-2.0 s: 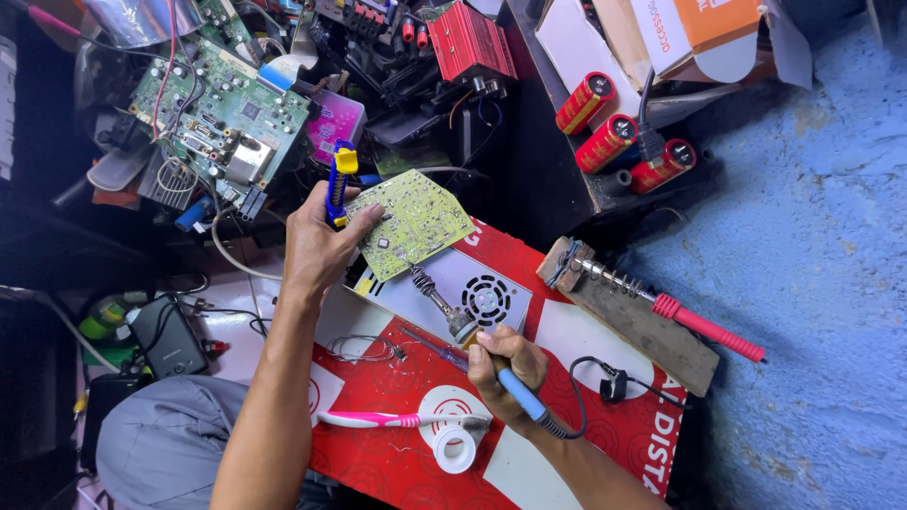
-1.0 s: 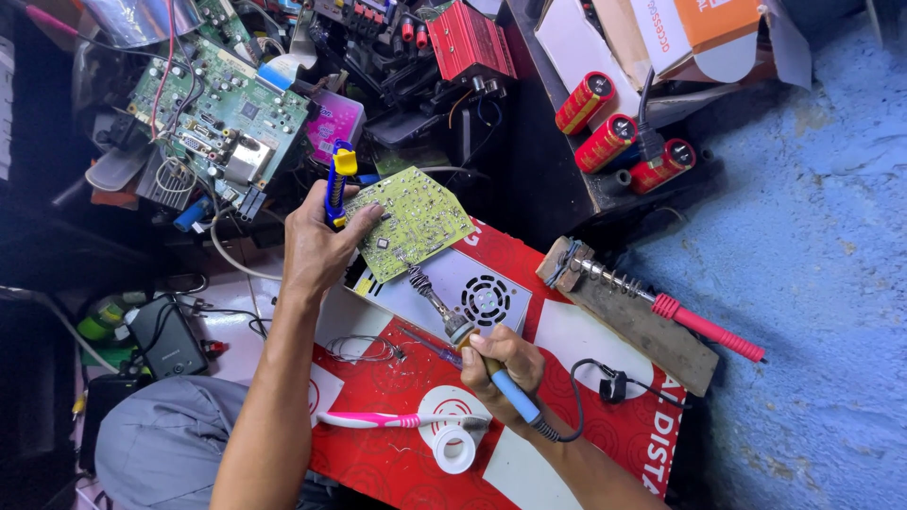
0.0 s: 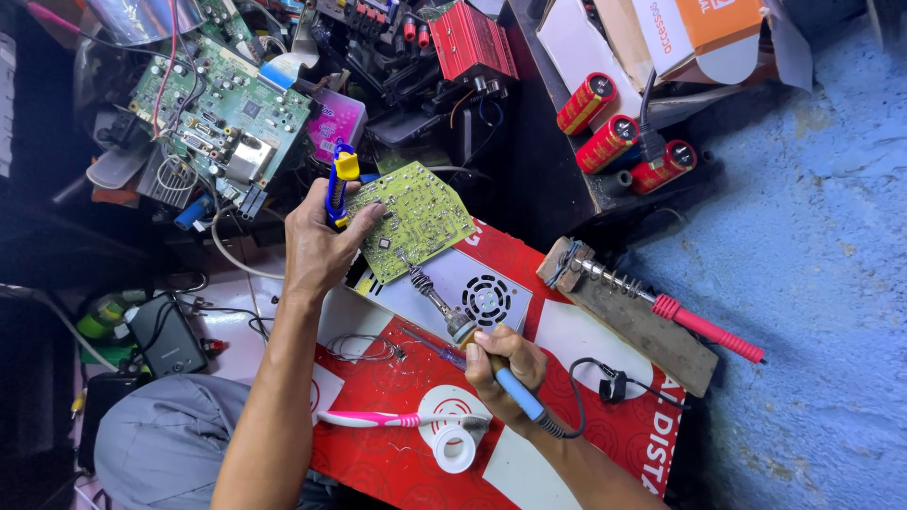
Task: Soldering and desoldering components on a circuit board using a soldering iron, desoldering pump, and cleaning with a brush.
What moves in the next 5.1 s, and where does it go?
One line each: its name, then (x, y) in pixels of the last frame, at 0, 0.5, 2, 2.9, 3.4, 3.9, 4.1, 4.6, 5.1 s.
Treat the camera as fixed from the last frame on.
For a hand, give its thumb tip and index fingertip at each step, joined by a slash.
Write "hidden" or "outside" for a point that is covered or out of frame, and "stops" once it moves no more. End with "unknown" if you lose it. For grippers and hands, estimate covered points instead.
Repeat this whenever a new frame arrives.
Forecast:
blue-handled soldering iron: (483, 353) (484, 352) (479, 353) (479, 354) (480, 351) (490, 337) (495, 333) (490, 343) (482, 343)
right hand: (476, 344)/(481, 349) (476, 345)/(484, 351) (473, 348)/(477, 351) (465, 350)/(480, 350) (465, 348)/(479, 343) (484, 333)/(490, 334) (493, 326)/(496, 329) (482, 341)/(493, 337) (471, 360)/(481, 338)

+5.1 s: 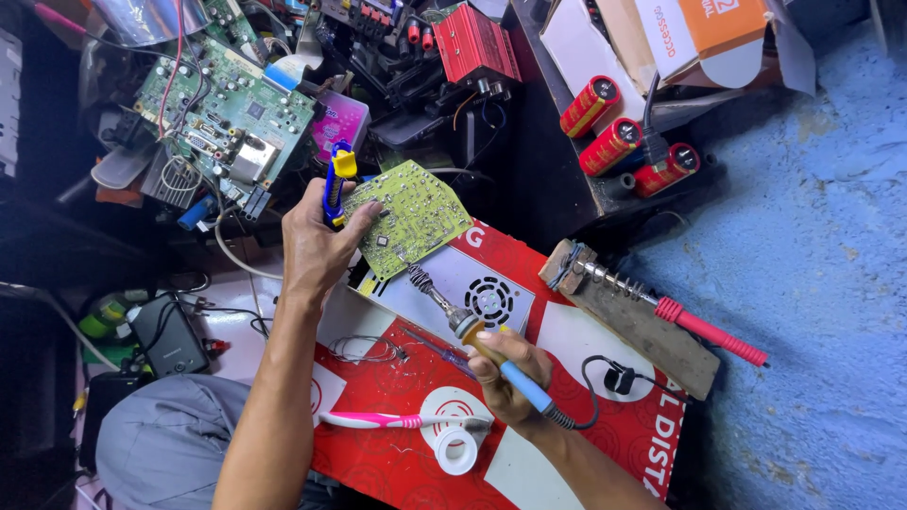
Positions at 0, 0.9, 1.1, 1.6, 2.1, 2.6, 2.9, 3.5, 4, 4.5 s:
blue and yellow desoldering pump: (336, 183) (337, 184) (336, 182) (337, 184) (338, 186) (341, 186) (345, 186) (345, 183) (260, 176) (231, 205)
left hand: (376, 204)/(354, 193) (377, 204)/(355, 192) (377, 204)/(354, 190) (377, 205)/(355, 193) (377, 205)/(354, 198) (376, 203)/(358, 198) (377, 203)/(360, 202) (376, 202)/(359, 202) (298, 183)/(279, 175) (267, 192)/(259, 191)
right hand: (474, 362)/(484, 340) (467, 361)/(468, 360) stops

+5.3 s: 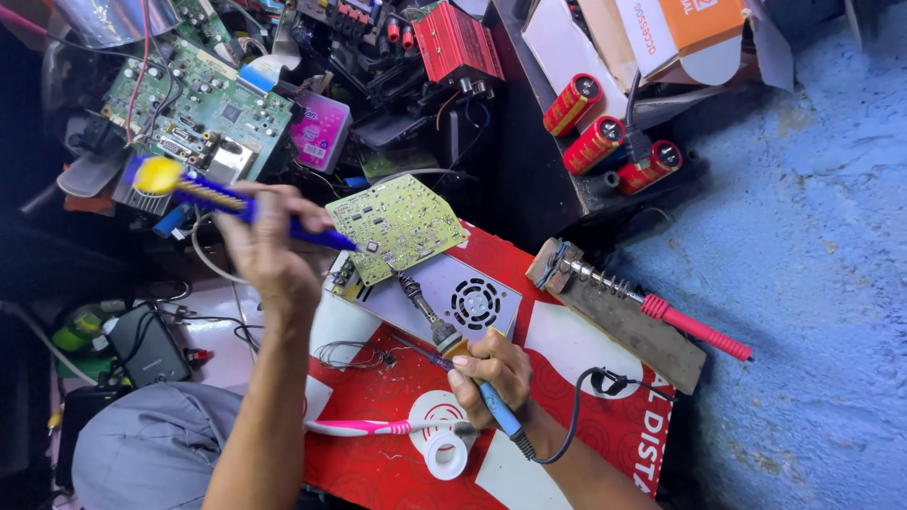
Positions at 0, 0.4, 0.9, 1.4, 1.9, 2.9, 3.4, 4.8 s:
blue and yellow desoldering pump: (241, 205) (229, 199) (242, 206) (218, 224) (278, 212) (321, 212) (318, 214) (212, 227)
left hand: (273, 193)/(255, 185) (250, 189)/(266, 204) (255, 202)/(271, 232) (260, 209)/(254, 208) (306, 207)/(300, 208) (368, 218)/(352, 212) (356, 214)/(355, 218) (239, 224)/(239, 217)

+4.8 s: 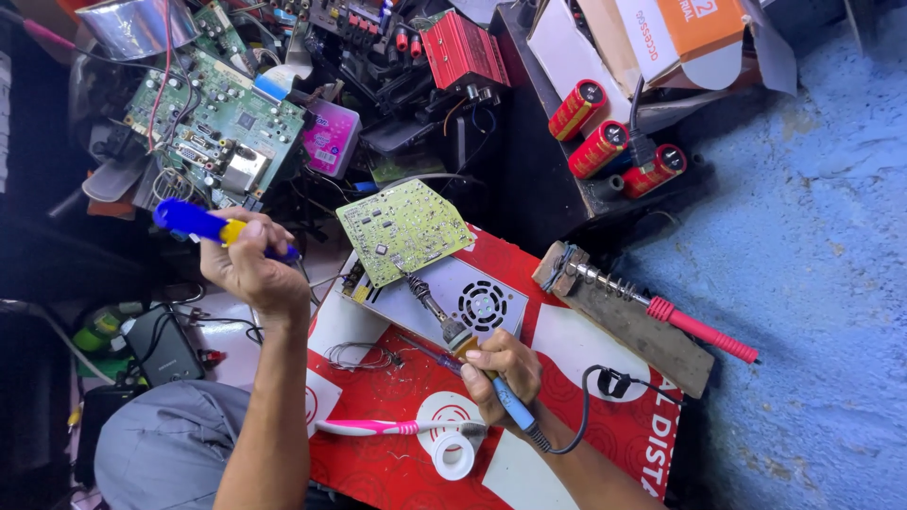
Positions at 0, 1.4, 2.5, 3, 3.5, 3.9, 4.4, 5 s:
blue and yellow desoldering pump: (227, 231) (293, 220) (213, 238) (289, 218) (294, 219) (295, 218) (226, 219) (329, 192)
left hand: (253, 228)/(253, 221) (327, 217)/(312, 216) (237, 230)/(253, 236) (317, 210)/(305, 211) (322, 212)/(314, 216) (327, 215)/(318, 216) (253, 199)/(251, 207) (360, 209)/(328, 205)

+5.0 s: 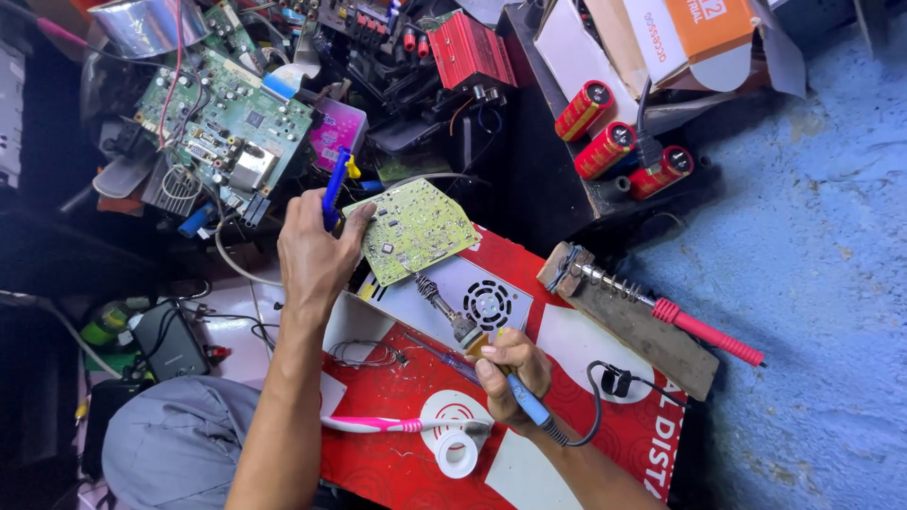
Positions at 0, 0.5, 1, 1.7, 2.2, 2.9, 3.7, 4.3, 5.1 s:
blue and yellow desoldering pump: (337, 187) (340, 190) (336, 191) (334, 188) (338, 195) (338, 200) (342, 206) (335, 203) (334, 199)
left hand: (368, 205)/(337, 200) (369, 209)/(340, 225) (360, 208)/(329, 233) (361, 208)/(333, 228) (363, 208)/(345, 229) (363, 205)/(332, 237) (368, 207)/(351, 221) (367, 200)/(352, 216) (367, 200)/(348, 221)

